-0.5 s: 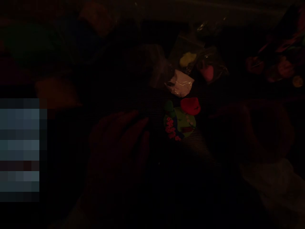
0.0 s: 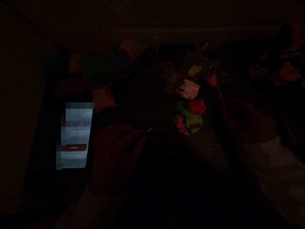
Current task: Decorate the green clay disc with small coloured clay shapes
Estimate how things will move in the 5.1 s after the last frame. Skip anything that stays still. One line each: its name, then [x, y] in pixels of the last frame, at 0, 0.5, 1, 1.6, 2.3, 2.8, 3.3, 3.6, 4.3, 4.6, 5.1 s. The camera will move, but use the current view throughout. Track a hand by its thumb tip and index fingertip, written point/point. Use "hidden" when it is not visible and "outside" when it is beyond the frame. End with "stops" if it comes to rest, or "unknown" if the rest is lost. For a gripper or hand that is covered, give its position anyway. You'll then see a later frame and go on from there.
thin pink sculpting stick: [222, 99] [221, 100] [220, 100] [223, 104] [225, 109] stops
pink plastic clay knife: hidden hidden hidden hidden [260, 131] [255, 134] [262, 134] [258, 139] [197, 158] [189, 160] [187, 160]
left hand: [143, 140]/[141, 131] [166, 156]/[172, 153] [166, 165]/[173, 155] [164, 168]/[171, 158] [165, 163]/[173, 157] [168, 170]/[175, 158] [169, 160]/[176, 150] [169, 155]/[174, 150] [170, 155]/[173, 149] [166, 156]/[170, 150] [166, 156]/[170, 149]
right hand: [221, 111]/[224, 99] [221, 111]/[222, 102] [223, 112]/[222, 103] [230, 110]/[230, 100] [267, 136]/[270, 126] [249, 135]/[251, 133] [255, 137]/[262, 135] [255, 143]/[260, 139] [206, 168]/[201, 159] [198, 171]/[191, 161] [196, 170]/[189, 161]

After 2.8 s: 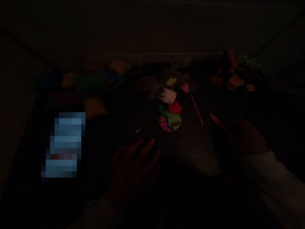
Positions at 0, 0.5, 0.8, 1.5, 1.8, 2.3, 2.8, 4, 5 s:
pink plastic clay knife: [221, 127] [225, 126] [220, 129] [176, 147] [171, 151] [170, 151] [170, 151] [180, 146] [217, 121]
left hand: [155, 165]/[161, 154] [156, 156]/[161, 147] [156, 152]/[160, 147] [157, 152]/[159, 146] [153, 153]/[156, 147] [153, 153]/[156, 146] [152, 153]/[156, 145] [153, 152]/[155, 146] [156, 151]/[159, 146]
right hand: [218, 128]/[221, 127] [222, 129]/[228, 127] [220, 132]/[224, 129] [187, 157]/[182, 150] [181, 162]/[175, 155] [180, 162]/[173, 155] [178, 161]/[172, 154] [191, 156]/[186, 151] [220, 131]/[220, 123]

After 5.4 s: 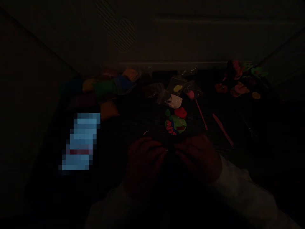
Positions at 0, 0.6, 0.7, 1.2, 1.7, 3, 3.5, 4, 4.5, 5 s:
left hand: [162, 154]/[165, 150] [164, 156]/[168, 152] [165, 156]/[168, 153] [164, 157]/[168, 153] [158, 153]/[160, 149] [142, 139]/[142, 134] [146, 139]/[146, 134] [144, 138]/[142, 139] [149, 138]/[147, 136] [150, 130]/[146, 123]
right hand: [181, 154]/[176, 146] [174, 157]/[171, 151] [174, 157]/[171, 152] [174, 156]/[171, 152] [177, 156]/[173, 152] [184, 151]/[182, 148] [184, 151]/[180, 146] [183, 151]/[178, 147] [189, 144]/[186, 138] [188, 138]/[186, 133]

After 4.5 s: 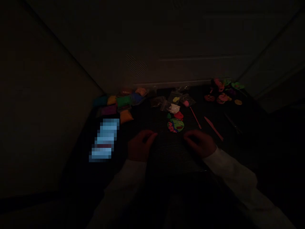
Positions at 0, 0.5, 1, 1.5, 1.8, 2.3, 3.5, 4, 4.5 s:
left hand: [155, 134]/[154, 134] [156, 126]/[153, 123] [164, 114]/[161, 110] [156, 127]/[153, 122] stops
right hand: [187, 139]/[184, 135] [185, 134]/[184, 132] [185, 134]/[184, 131] [186, 133]/[184, 131] [189, 131]/[186, 129] stops

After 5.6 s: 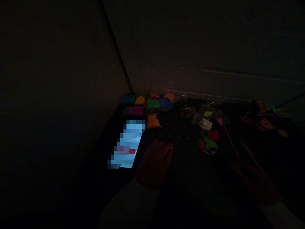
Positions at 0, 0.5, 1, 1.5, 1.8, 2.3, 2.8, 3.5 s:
small white clay sliver: [172, 148] hidden hidden hidden hidden [181, 137] stops
left hand: [172, 151]/[175, 146] [166, 156]/[172, 147] [169, 150]/[171, 145] [187, 137]/[185, 131] [182, 139]/[179, 135] stops

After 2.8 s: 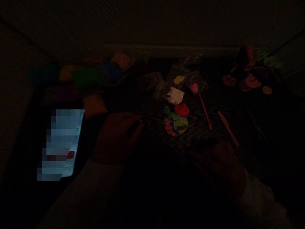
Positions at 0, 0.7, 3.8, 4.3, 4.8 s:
right hand: [196, 164]/[190, 153] [192, 163]/[185, 153] [195, 129]/[190, 126] [194, 128]/[189, 126] [215, 115]/[211, 111]

